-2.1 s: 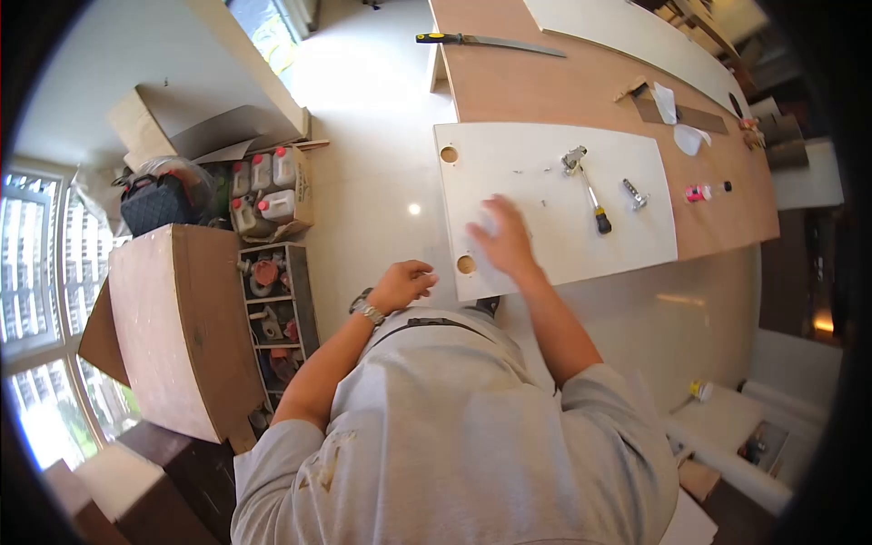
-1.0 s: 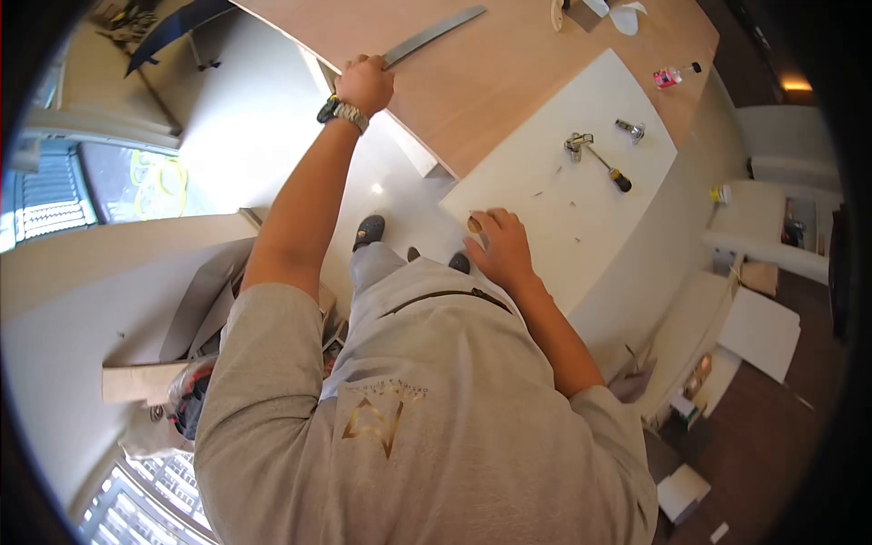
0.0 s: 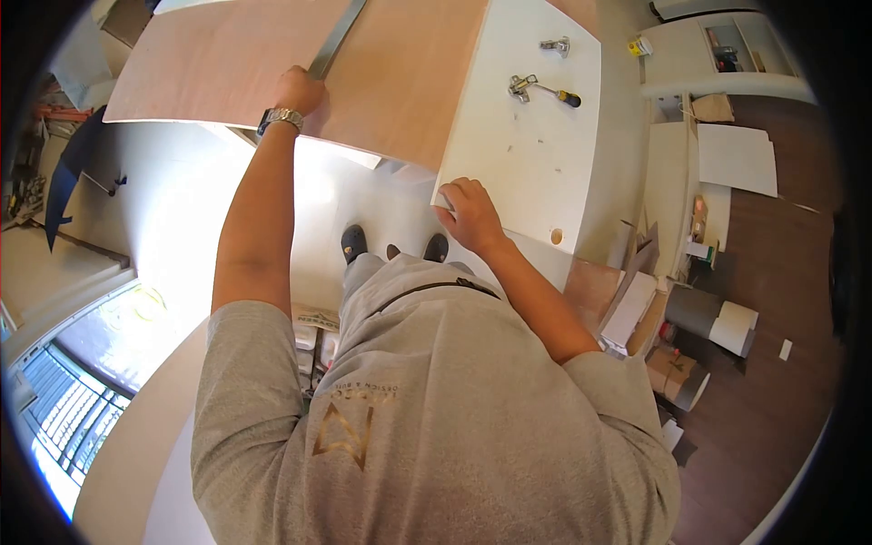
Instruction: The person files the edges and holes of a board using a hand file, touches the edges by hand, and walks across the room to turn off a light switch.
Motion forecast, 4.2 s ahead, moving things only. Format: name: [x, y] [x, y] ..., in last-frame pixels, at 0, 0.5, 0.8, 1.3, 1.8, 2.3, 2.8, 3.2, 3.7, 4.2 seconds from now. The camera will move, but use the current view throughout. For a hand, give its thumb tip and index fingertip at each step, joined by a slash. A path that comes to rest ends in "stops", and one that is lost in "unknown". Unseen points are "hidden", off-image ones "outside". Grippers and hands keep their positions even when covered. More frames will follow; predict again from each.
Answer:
metal hand file with black and yellow handle: [322, 63] [375, 192] [398, 243] [391, 227] [389, 221] [419, 205] [437, 197] [441, 201] [420, 210] [409, 242]
left hand: [318, 80]/[305, 73] [409, 219]/[396, 217] [416, 272]/[398, 255] [378, 254]/[385, 222] [382, 247]/[390, 219] [407, 229]/[417, 204] [421, 219]/[432, 193] [418, 226]/[431, 200] [404, 240]/[416, 212] [396, 271]/[385, 243]
right hand: [437, 208]/[441, 191] [483, 206]/[478, 195] [559, 213]/[585, 199] [558, 213]/[575, 213] [558, 210]/[575, 211] [558, 209]/[578, 210] [554, 212]/[569, 212] [553, 211]/[569, 212] [556, 212]/[569, 209] [508, 207]/[537, 193]

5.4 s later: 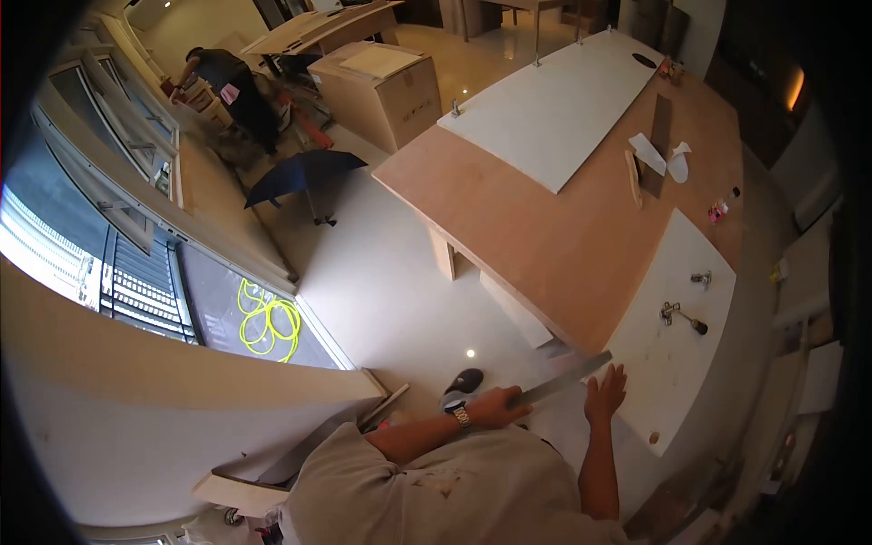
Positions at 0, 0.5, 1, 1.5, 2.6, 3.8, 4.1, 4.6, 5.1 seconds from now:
metal hand file with black and yellow handle: [538, 391] [530, 335] [550, 357] [550, 366] [566, 384] [565, 374] [576, 385] [575, 402] [567, 409]
left hand: [531, 409]/[517, 404] [517, 344]/[517, 336] [534, 370]/[547, 346] [532, 382]/[543, 358] [545, 393]/[564, 377] [548, 384]/[564, 369] [553, 395]/[573, 379] [559, 418]/[572, 396] [553, 426]/[565, 403]
right hand: [587, 381]/[612, 366] [579, 384]/[614, 365] [582, 384]/[612, 363] [596, 383]/[620, 368] [660, 426]/[667, 437] [659, 428]/[663, 442] [665, 427]/[670, 440] [669, 417]/[672, 435] [669, 417]/[673, 436]

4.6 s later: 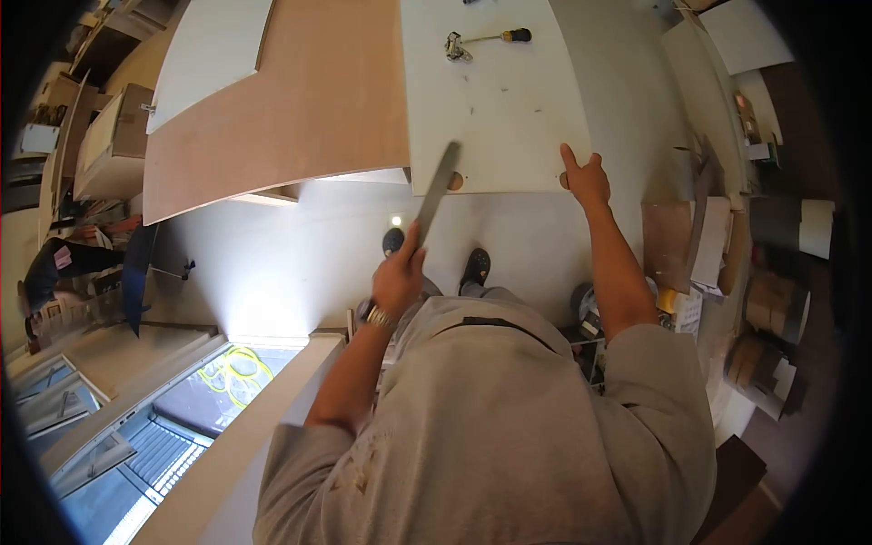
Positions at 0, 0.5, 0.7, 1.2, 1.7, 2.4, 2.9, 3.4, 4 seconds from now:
metal hand file with black and yellow handle: [424, 222] [417, 238] [465, 193] [484, 191] [492, 201] [431, 242] [428, 237] [411, 236] [469, 184]
left hand: [423, 251]/[414, 220] [421, 266]/[408, 235] [466, 220]/[457, 188] [477, 225]/[470, 191] [486, 230]/[478, 197] [430, 278]/[415, 248] [431, 269]/[414, 240] [415, 263]/[400, 235] [461, 224]/[453, 193]
right hand: [562, 147]/[589, 161] [562, 147]/[591, 162] [563, 149]/[592, 163] [563, 151]/[591, 166] [569, 148]/[590, 159] [588, 155]/[584, 159] [588, 151]/[585, 158] [578, 138]/[590, 140] [575, 136]/[587, 142]

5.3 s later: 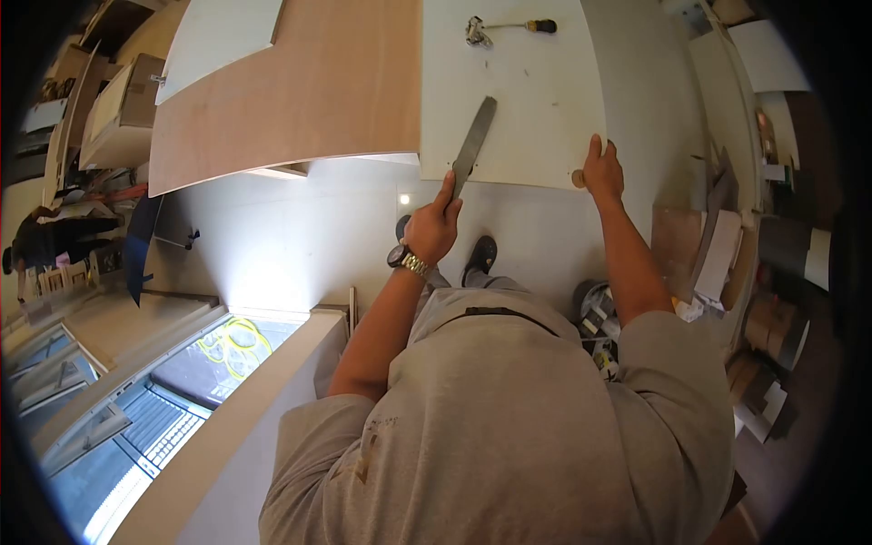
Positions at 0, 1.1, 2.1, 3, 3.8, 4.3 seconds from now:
metal hand file with black and yellow handle: [461, 174] [448, 178] [377, 162] [408, 168] [427, 170] [431, 167]
left hand: [455, 209]/[448, 177] [438, 216]/[434, 184] [366, 186]/[379, 156] [389, 189]/[404, 159] [399, 193]/[414, 165] [405, 187]/[423, 158]
right hand: [595, 137]/[608, 145] [596, 136]/[610, 144] [553, 169]/[585, 170] [558, 164]/[583, 169] [554, 170]/[579, 172] [560, 166]/[585, 170]

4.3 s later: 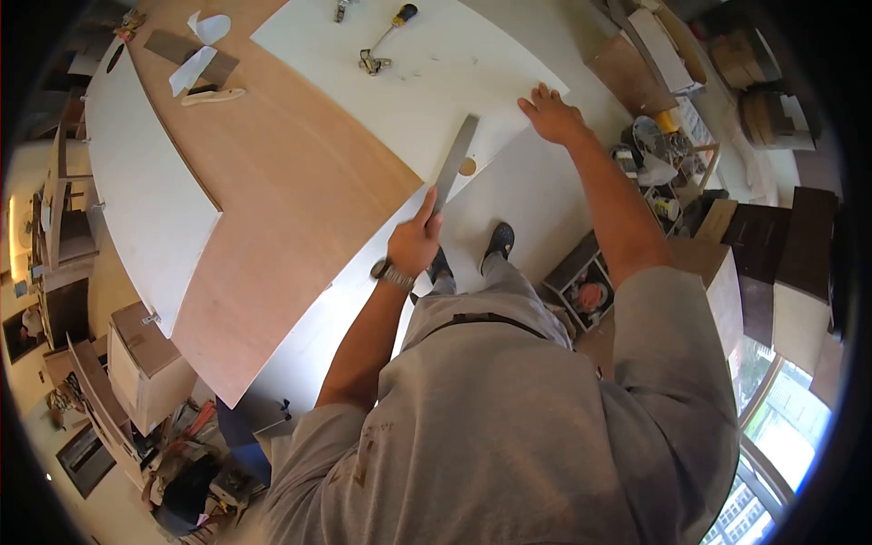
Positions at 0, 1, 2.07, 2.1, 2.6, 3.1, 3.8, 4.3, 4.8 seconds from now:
metal hand file with black and yellow handle: [443, 188] [345, 254] [451, 190] [449, 190] [436, 208] [545, 144] [493, 235] [499, 165] [510, 195]
left hand: [438, 220]/[431, 187] [357, 282]/[337, 259] [443, 227]/[436, 196] [445, 225]/[438, 194] [436, 241]/[406, 207] [521, 162]/[525, 147] [404, 163]/[401, 137] [410, 160]/[399, 131] [413, 165]/[397, 132]
right hand: [522, 102]/[537, 89] [446, 208]/[451, 163] [512, 131]/[503, 118] [513, 130]/[503, 119] [524, 171]/[525, 167] [524, 186]/[538, 148] [498, 269]/[507, 244] [502, 201]/[505, 180] [514, 219]/[516, 197]

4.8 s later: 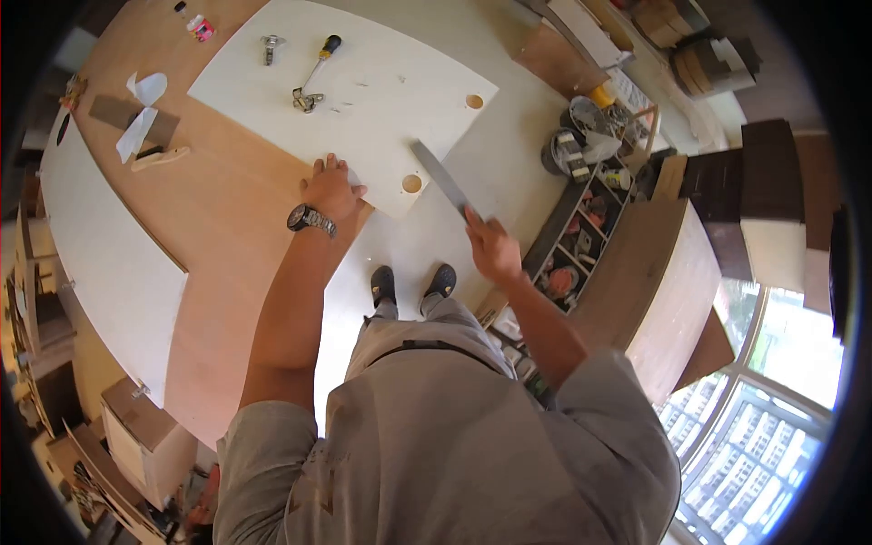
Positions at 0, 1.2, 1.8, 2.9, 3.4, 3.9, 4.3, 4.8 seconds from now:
metal hand file with black and yellow handle: [459, 202] [458, 202] [431, 162] [420, 196] [426, 218] [427, 178] [437, 160] [507, 216]
left hand: [361, 192]/[340, 164] [361, 193]/[339, 168] [347, 188]/[338, 169] [339, 193]/[338, 162] [336, 204]/[340, 171] [393, 236]/[377, 204] [408, 242]/[381, 212] [390, 236]/[362, 198]
right hand: [468, 224]/[465, 203] [472, 225]/[465, 208] [446, 195]/[440, 176] [437, 229]/[430, 210] [442, 244]/[433, 223] [440, 210]/[433, 191] [450, 191]/[446, 172] [515, 244]/[516, 224]

